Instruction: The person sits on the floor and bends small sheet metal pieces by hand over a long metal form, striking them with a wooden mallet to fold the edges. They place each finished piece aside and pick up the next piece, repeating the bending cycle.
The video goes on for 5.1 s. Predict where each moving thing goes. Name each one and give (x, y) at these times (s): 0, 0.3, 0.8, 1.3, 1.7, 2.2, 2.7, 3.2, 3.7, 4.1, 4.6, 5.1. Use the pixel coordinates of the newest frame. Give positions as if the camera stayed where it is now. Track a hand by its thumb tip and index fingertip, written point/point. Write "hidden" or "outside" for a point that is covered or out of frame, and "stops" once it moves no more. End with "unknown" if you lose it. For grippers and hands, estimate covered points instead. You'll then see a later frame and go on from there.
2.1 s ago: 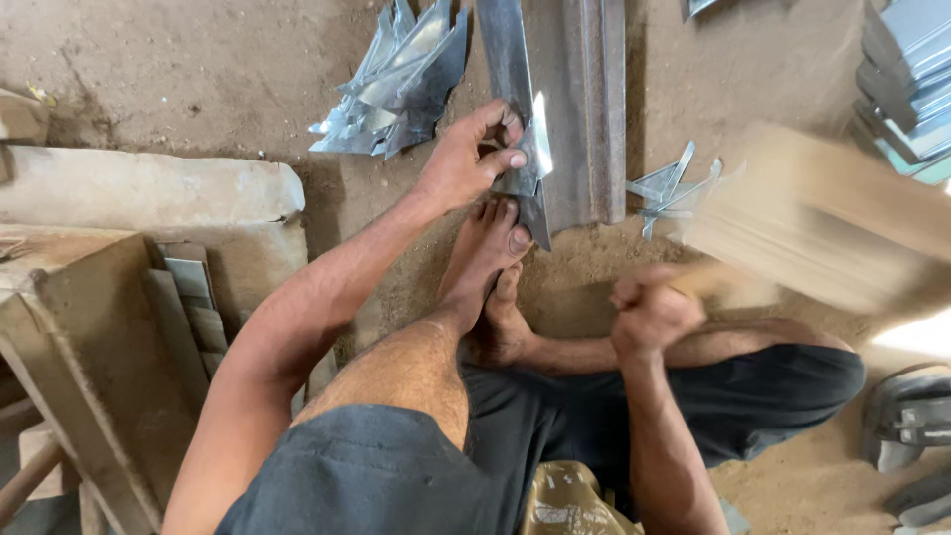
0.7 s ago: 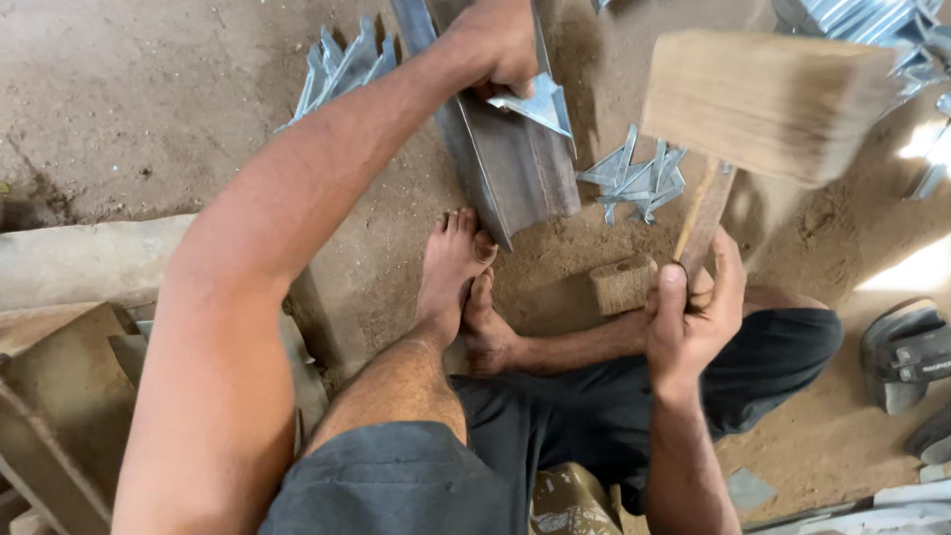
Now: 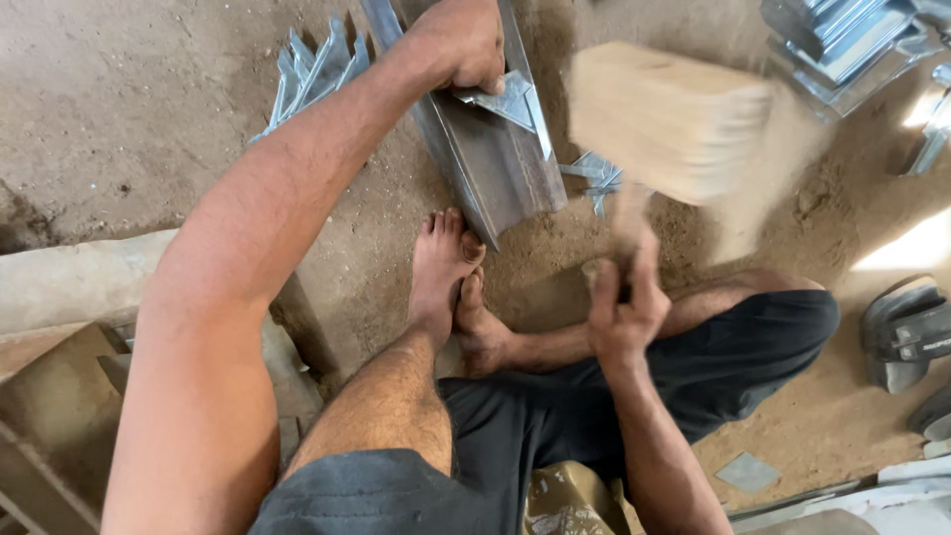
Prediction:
wooden mallet: (661, 131) (607, 237) (578, 236) (593, 249) (620, 154) (605, 146) (628, 161) (629, 98) (804, 78) (622, 90) (639, 83) (617, 113)
triangular sheet metal piece: (514, 104) (517, 113) (519, 267) (425, 130) (429, 132) (426, 130) (428, 131) (430, 130) (435, 126) (434, 124) (479, 98) (531, 115)
left hand: (501, 93)/(493, 71) (495, 92)/(496, 76) (508, 271)/(501, 250) (405, 134)/(402, 136) (408, 127)/(401, 129) (407, 125)/(399, 131) (408, 125)/(399, 136) (412, 124)/(403, 130) (414, 116)/(392, 95) (446, 146)/(402, 107) (460, 123)/(461, 91) (497, 171)/(503, 148)
right hand: (607, 256)/(643, 220) (617, 325)/(647, 288) (545, 279)/(533, 282) (615, 330)/(630, 298) (593, 274)/(609, 282) (594, 256)/(601, 267) (549, 255)/(561, 261) (599, 233)/(585, 264) (729, 264)/(667, 259) (602, 225)/(575, 246) (604, 203)/(587, 220) (621, 232)/(608, 226)

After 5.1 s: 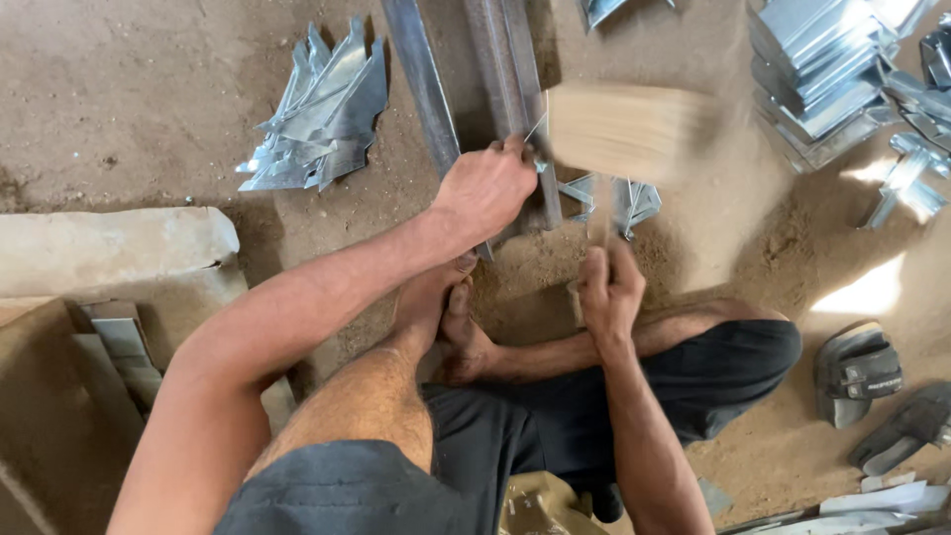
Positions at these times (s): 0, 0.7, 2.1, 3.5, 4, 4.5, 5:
wooden mallet: (621, 141) (673, 148) (593, 181) (713, 168) (741, 265) (591, 113) (744, 123)
triangular sheet metal piece: hidden hidden (406, 115) (455, 171) (456, 169) (457, 160) (458, 157)
left hand: (500, 184)/(507, 162) (501, 184)/(504, 162) (410, 136)/(404, 117) (453, 178)/(454, 149) (453, 177)/(452, 150) (452, 177)/(436, 167) (453, 169)/(439, 161)
right hand: (615, 254)/(602, 247) (618, 257)/(618, 247) (568, 297)/(570, 292) (630, 306)/(613, 303) (628, 303)/(621, 294) (580, 240)/(572, 267) (657, 249)/(619, 259)

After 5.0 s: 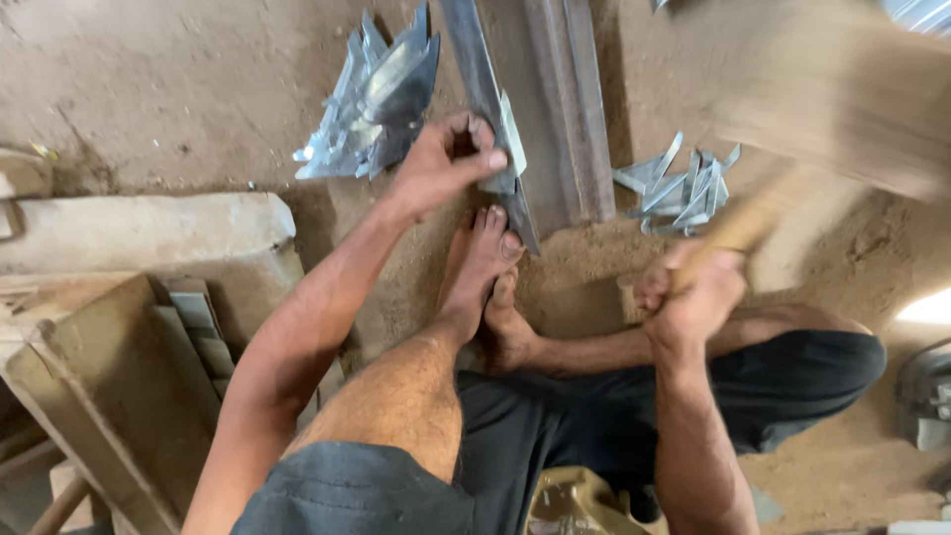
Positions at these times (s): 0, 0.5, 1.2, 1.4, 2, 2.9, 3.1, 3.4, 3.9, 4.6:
wooden mallet: (832, 111) (602, 130) (797, 126) (760, 101) (689, 142) (659, 183) (659, 183) (659, 183) (768, 180) (670, 167)
triangular sheet metal piece: (507, 146) (504, 160) (576, 103) (575, 102) (571, 105) (582, 235) (586, 275) (517, 181) (492, 134) (491, 131)
left hand: (501, 159)/(487, 150) (514, 159)/(485, 160) (569, 86)/(556, 75) (580, 88)/(567, 55) (578, 96)/(568, 66) (568, 239)/(574, 224) (563, 309)/(558, 285) (506, 180)/(495, 179) (473, 124)/(469, 132) (474, 123)/(463, 131)
right hand: (717, 248)/(673, 256) (600, 235)/(599, 260) (692, 261)/(709, 228) (677, 249)/(691, 215) (647, 262)/(680, 228) (632, 314)/(673, 273) (594, 296)/(581, 291) (615, 259)/(653, 226) (656, 302)/(658, 285) (632, 269)/(647, 285)

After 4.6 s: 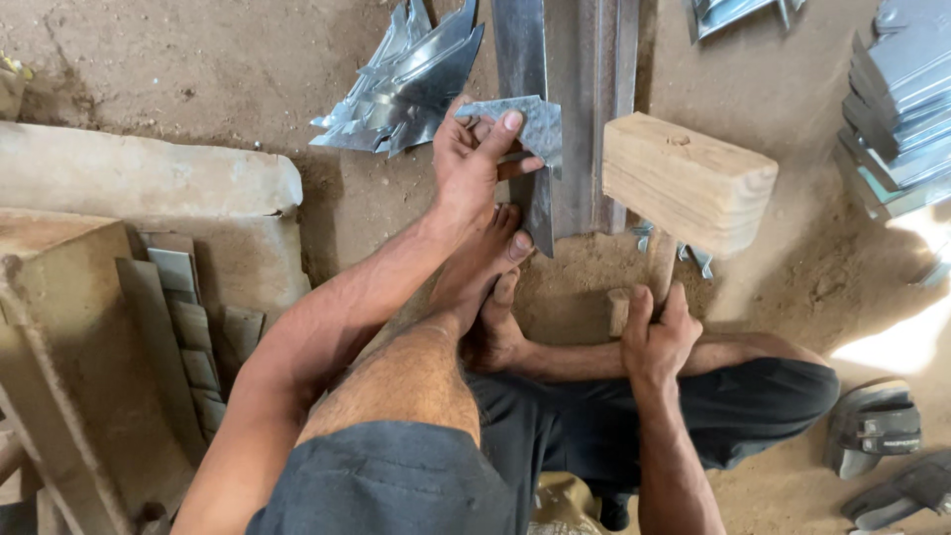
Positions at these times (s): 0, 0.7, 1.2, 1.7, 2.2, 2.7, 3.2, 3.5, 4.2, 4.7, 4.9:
wooden mallet: (685, 190) (768, 133) (913, 287) (928, 182) (881, 217) (806, 113) (754, 175) (823, 180) (687, 164) (791, 203) (810, 261)
triangular sheet metal piece: (529, 126) (528, 125) (529, 126) (538, 121) (536, 123) (530, 114) (648, 131) (622, 138) (616, 140) (619, 141) (685, 180)
left hand: (515, 116)/(500, 122) (511, 115)/(502, 119) (515, 114)/(505, 125) (521, 113)/(496, 83) (535, 126)/(504, 83) (536, 131)/(506, 82) (603, 131)/(632, 104) (569, 184)/(589, 157) (569, 186)/(575, 168) (570, 189)/(579, 168) (603, 210)/(648, 182)
right hand: (637, 282)/(647, 300) (675, 266)/(643, 280) (738, 297)/(676, 287) (816, 343)/(730, 317) (734, 287)/(665, 274) (709, 235)/(652, 243) (673, 262)/(667, 258) (704, 277)/(697, 256) (659, 266)/(668, 250) (708, 290)/(705, 271) (695, 336)/(681, 310)

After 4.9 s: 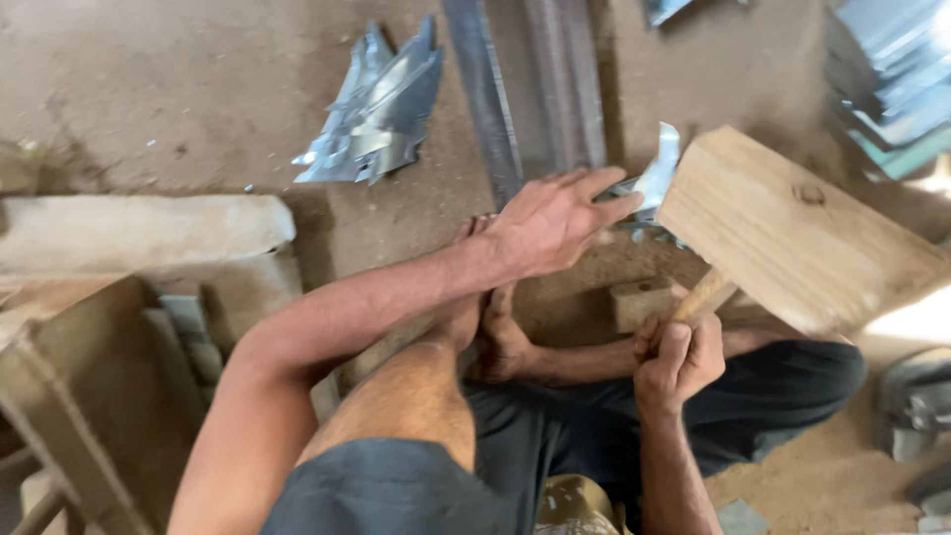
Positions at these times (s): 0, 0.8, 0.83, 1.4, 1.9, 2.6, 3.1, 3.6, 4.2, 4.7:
wooden mallet: (795, 238) (664, 199) (677, 199) (667, 144) (698, 127) (728, 121) (826, 222) (596, 140) (783, 159) (606, 128)
triangular sheet metal piece: hidden (472, 134) (489, 142) (503, 172) (502, 169) (505, 165) (507, 161) (500, 165) (508, 158) (502, 166)
left hand: (581, 210)/(620, 178) (464, 141)/(460, 126) (473, 151)/(473, 132) (497, 179)/(504, 142) (496, 177)/(501, 137) (496, 175)/(504, 143) (496, 173)/(497, 145) (496, 173)/(487, 155) (507, 164)/(489, 157) (506, 163)/(485, 163)
right hand: (687, 327)/(672, 302) (606, 308)/(614, 297) (608, 305)/(616, 298) (627, 279)/(630, 291) (634, 250)/(642, 259) (653, 266)/(641, 274) (691, 298)/(663, 294) (633, 245)/(614, 269) (678, 280)/(639, 288) (631, 244)/(623, 251)

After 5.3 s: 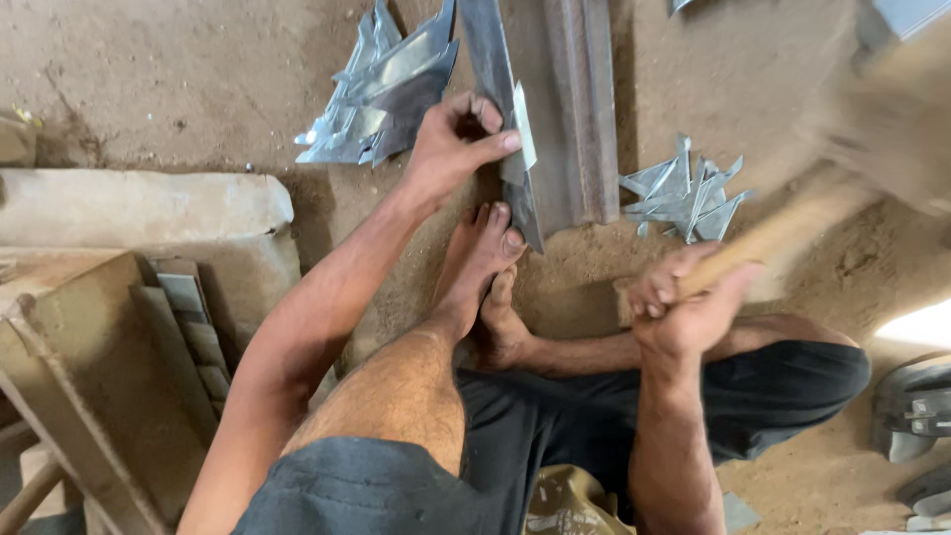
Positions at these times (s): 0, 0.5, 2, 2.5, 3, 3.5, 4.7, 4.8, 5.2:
wooden mallet: (884, 141) (609, 118) (715, 140) (672, 184) (672, 184) (672, 184) (672, 186) (676, 187) (743, 182)
triangular sheet metal piece: (517, 137) (511, 148) (584, 103) (604, 251) (583, 242) (578, 249) (484, 103) (490, 102) (501, 117)
left hand: (516, 143)/(493, 134) (516, 135)/(494, 150) (578, 87)/(574, 63) (553, 273)/(577, 259) (534, 182)/(532, 182) (521, 196)/(514, 200) (482, 105)/(474, 121) (481, 96)/(473, 114) (478, 102)/(484, 112)
right hand: (760, 276)/(683, 273) (619, 228)/(599, 248) (653, 268)/(667, 240) (621, 307)/(637, 277) (591, 243)/(605, 220) (574, 273)/(591, 241) (618, 267)/(672, 237) (625, 263)/(666, 244) (637, 288)/(644, 283)

